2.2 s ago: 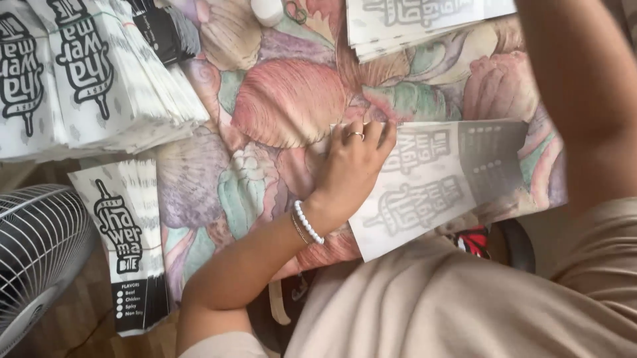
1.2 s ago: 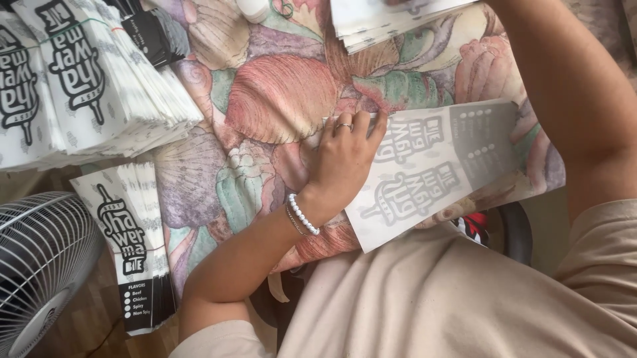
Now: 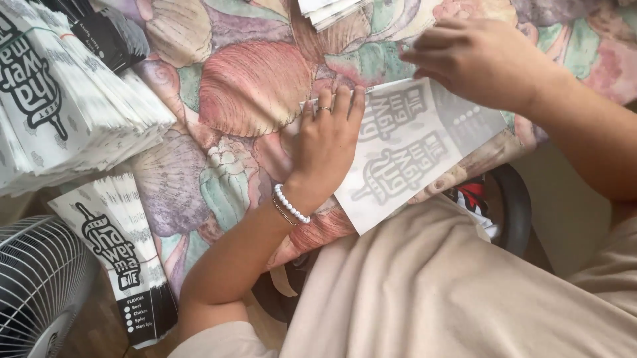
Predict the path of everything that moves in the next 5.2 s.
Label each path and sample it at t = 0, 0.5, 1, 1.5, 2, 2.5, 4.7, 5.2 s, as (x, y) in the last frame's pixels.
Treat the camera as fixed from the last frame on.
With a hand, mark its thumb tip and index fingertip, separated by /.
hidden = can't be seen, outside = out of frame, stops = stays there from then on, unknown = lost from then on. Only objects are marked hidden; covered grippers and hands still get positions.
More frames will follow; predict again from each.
printed shawarma paper wrapper: (400, 144) (408, 143) (405, 143) (408, 144) (408, 138) (399, 148) (490, 129) (473, 114)
left hand: (348, 117)/(358, 88) (345, 120)/(359, 91) (342, 122)/(357, 90) (343, 121)/(376, 88) (349, 121)/(384, 82) (346, 119)/(381, 81) (438, 143)/(435, 123) (378, 96)/(369, 75)
right hand: (421, 68)/(402, 61) (481, 62)/(444, 66) (476, 64)/(445, 62) (480, 73)/(432, 75) (499, 70)/(443, 68) (434, 90)/(406, 77) unknown

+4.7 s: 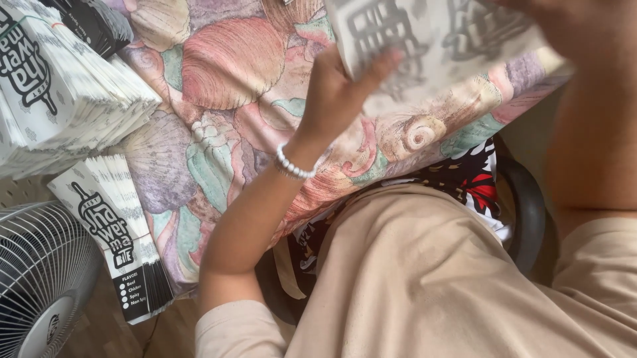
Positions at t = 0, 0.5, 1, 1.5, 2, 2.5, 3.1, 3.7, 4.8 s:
printed shawarma paper wrapper: (438, 42) (433, 47) (415, 56) (441, 53) (432, 55) stops
left hand: (387, 59)/(391, 52) (340, 40)/(332, 24) (337, 45)/(340, 35) (356, 79)/(360, 74) (358, 99)/(362, 94) (357, 98)/(362, 96) (357, 98)/(365, 94) (356, 97)/(360, 107) (355, 95)/(362, 99)

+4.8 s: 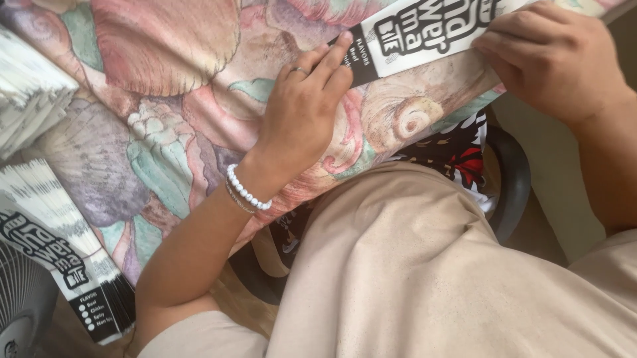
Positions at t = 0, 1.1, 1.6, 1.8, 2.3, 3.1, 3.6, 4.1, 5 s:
printed shawarma paper wrapper: (423, 32) (435, 26) (428, 26) (431, 23) (436, 26) (434, 26) (434, 27) (436, 25) (440, 15)
left hand: (334, 84)/(342, 88) (331, 90)/(360, 80) (337, 89)/(361, 81) (341, 91)/(364, 80) (342, 96)/(390, 69) (361, 80)/(369, 88) (353, 86)/(406, 72) (336, 92)/(411, 44) (360, 90)/(431, 54)
right hand: (481, 43)/(477, 46) (436, 62)/(429, 58) (416, 3)/(404, 16) unknown

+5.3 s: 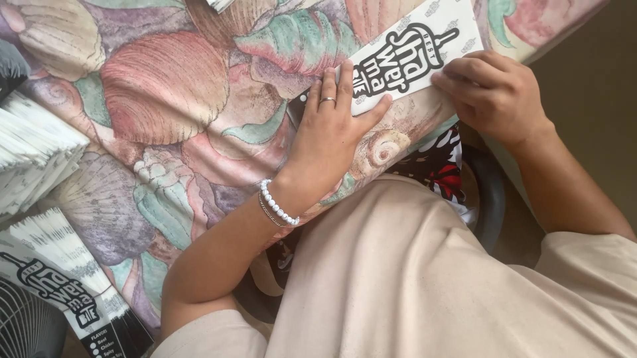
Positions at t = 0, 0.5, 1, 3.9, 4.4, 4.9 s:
left hand: (339, 125)/(390, 95) (344, 125)/(389, 96) (333, 121)/(387, 97) outside outside outside
right hand: (443, 78)/(434, 78) (444, 64)/(410, 46) outside unknown

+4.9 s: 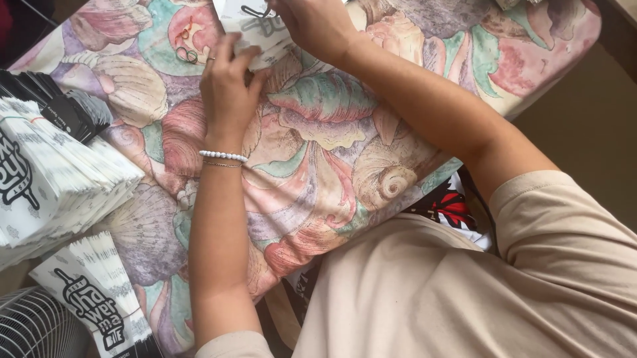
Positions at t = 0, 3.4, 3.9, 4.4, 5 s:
printed shawarma paper wrapper: (267, 18) (256, 32) outside outside outside
small white glue bottle: hidden hidden outside (297, 9) hidden
left hand: (269, 69)/(257, 50) (246, 47)/(232, 33) (256, 29)/(248, 32) (239, 13)/(231, 21) (227, 67)/(250, 51)

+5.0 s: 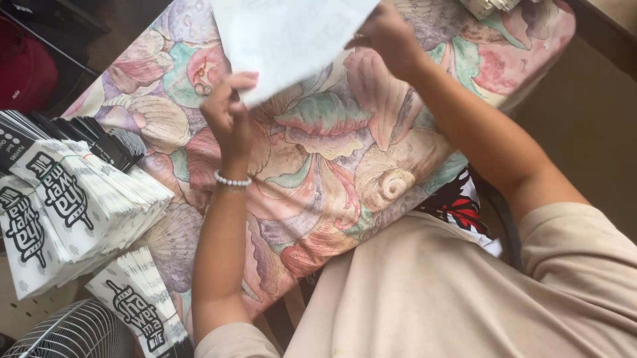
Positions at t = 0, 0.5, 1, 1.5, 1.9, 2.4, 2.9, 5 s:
printed shawarma paper wrapper: (294, 35) (339, 98) (338, 107) (345, 97) (359, 106) (357, 105) (357, 107) (348, 159)
left hand: (238, 104)/(256, 87) (293, 121)/(278, 116) (289, 127)/(284, 111) (300, 125)/(287, 109) (312, 135)/(312, 124) (311, 136)/(302, 123) (308, 135)/(308, 124) (260, 148)/(257, 134)
right hand: (364, 33)/(353, 28) (382, 65)/(384, 53) (405, 75)/(423, 43) (406, 73)/(428, 40) (423, 83)/(443, 48) (417, 86)/(445, 50) (421, 90)/(449, 51) (332, 101)/(328, 106)

